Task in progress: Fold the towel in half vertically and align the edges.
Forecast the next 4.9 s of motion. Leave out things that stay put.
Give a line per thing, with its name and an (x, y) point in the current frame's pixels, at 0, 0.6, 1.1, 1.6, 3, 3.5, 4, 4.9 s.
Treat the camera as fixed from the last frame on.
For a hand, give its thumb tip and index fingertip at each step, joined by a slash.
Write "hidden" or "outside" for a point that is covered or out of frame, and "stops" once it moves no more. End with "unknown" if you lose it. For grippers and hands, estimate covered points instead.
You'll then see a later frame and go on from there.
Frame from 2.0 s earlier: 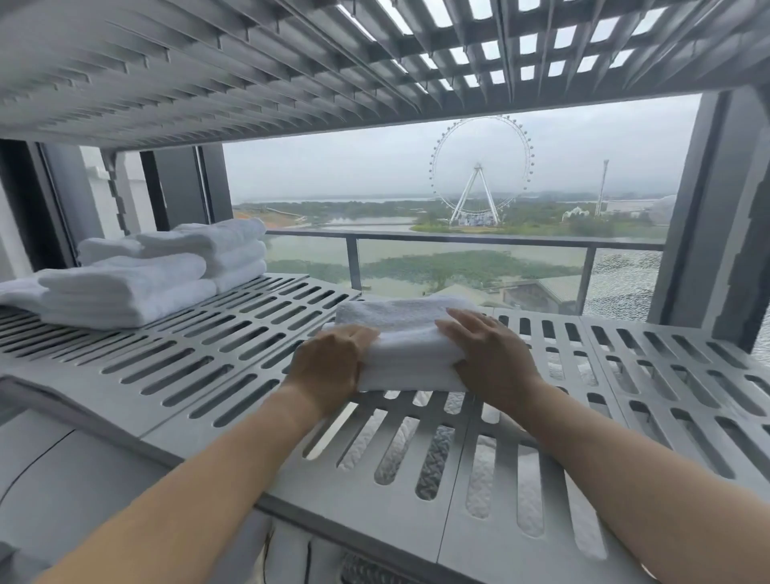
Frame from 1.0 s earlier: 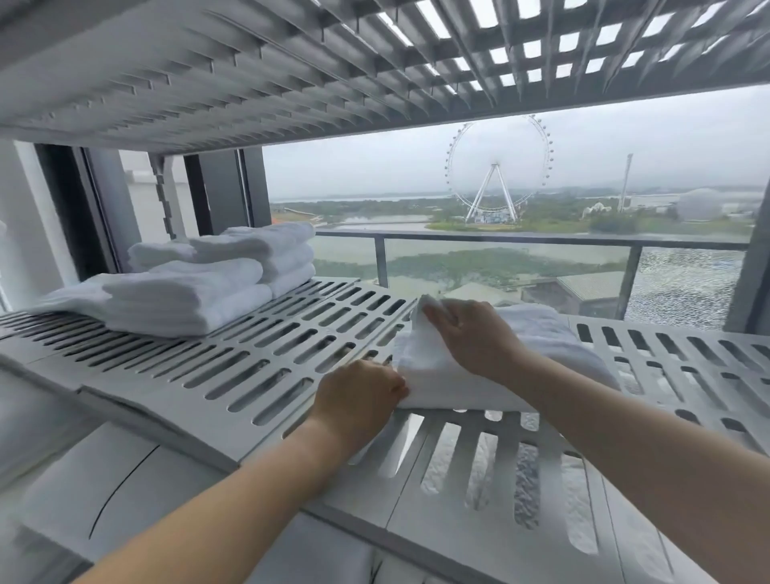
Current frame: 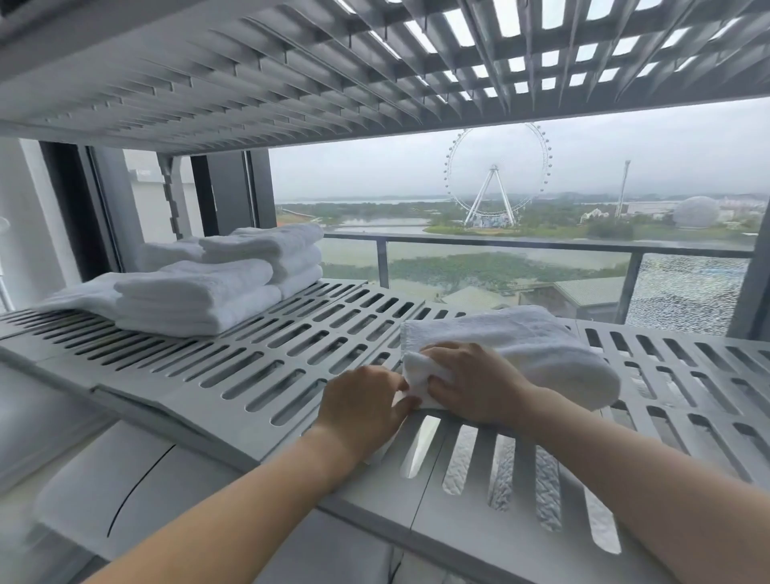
folded white towel: (508, 358) (487, 359) (496, 357) (505, 356) (506, 368) (506, 356) (504, 350) (532, 369)
left hand: (423, 390)/(411, 379) (408, 371)/(406, 365) (431, 348)/(464, 332) (425, 376)/(459, 346) (497, 341)/(498, 327) (476, 398)/(501, 348) (479, 401)/(495, 346) (492, 413)/(499, 368)
right hand: (429, 376)/(426, 365) (515, 380)/(499, 339) (570, 388)/(535, 347) (576, 377)/(552, 338) (516, 333)/(503, 325) (527, 404)/(504, 352) (528, 399)/(500, 345) (582, 407)/(557, 360)

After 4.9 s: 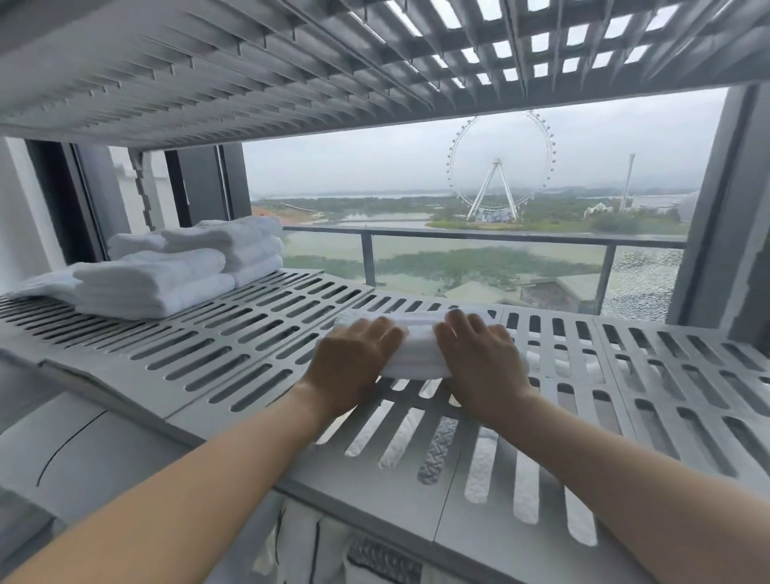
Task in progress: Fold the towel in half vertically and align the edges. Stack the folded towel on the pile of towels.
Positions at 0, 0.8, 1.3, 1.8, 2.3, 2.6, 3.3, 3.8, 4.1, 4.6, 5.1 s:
folded white towel: (419, 343) (167, 391) outside outside outside outside (52, 258) (59, 263) (45, 268) (54, 255) (61, 263)
left hand: (382, 381)/(391, 342) (54, 410)/(122, 351) outside outside outside outside (25, 264)/(43, 250) (33, 278)/(52, 261) (25, 297)/(44, 260) (28, 253)/(48, 242) (39, 272)/(54, 252)
right hand: (459, 376)/(441, 335) (253, 424)/(219, 352) outside outside outside (17, 236)/outside (67, 268)/(65, 249) (60, 283)/(67, 257) (42, 293)/(51, 254) (52, 275)/(57, 244) (44, 282)/(56, 254)

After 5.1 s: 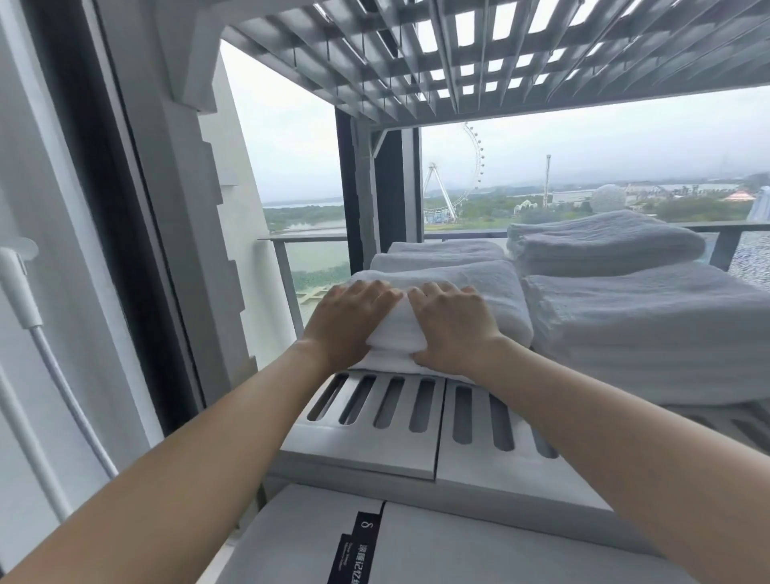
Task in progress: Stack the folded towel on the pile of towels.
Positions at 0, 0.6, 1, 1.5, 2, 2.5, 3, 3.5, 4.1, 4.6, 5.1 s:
folded white towel: (427, 311) (428, 311) (432, 308) (431, 311) (435, 304) (433, 312) (431, 317) (440, 319) (438, 323) (431, 321) (432, 321)
left hand: (365, 330)/(395, 292) (351, 312)/(377, 279) (337, 321)/(362, 296) (359, 348)/(345, 317) (351, 385)/(349, 382) (361, 359)/(359, 365) (366, 334)/(388, 295) (405, 320)/(411, 285) (433, 304)/(423, 283) (401, 375)/(411, 300) (372, 356)/(412, 299)
right hand: (410, 348)/(412, 295) (420, 333)/(412, 294) (445, 339)/(420, 290) (391, 348)/(403, 298) (390, 322)/(408, 290) (386, 335)/(399, 297) (459, 378)/(436, 293) (473, 284)/(464, 283) (447, 305)/(436, 290) (464, 376)/(448, 304) (504, 380)/(451, 302)

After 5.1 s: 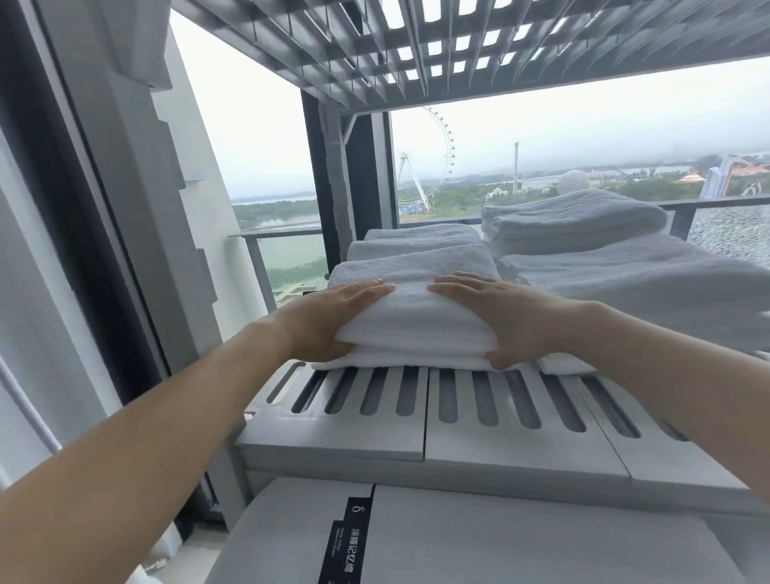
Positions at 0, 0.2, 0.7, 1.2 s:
left hand: (354, 342)/(391, 283) (331, 324)/(394, 284) (391, 306)/(398, 280) (407, 286)/(395, 268)
right hand: (486, 357)/(430, 283) (499, 348)/(435, 289) (421, 289)/(418, 277) (437, 277)/(429, 271)

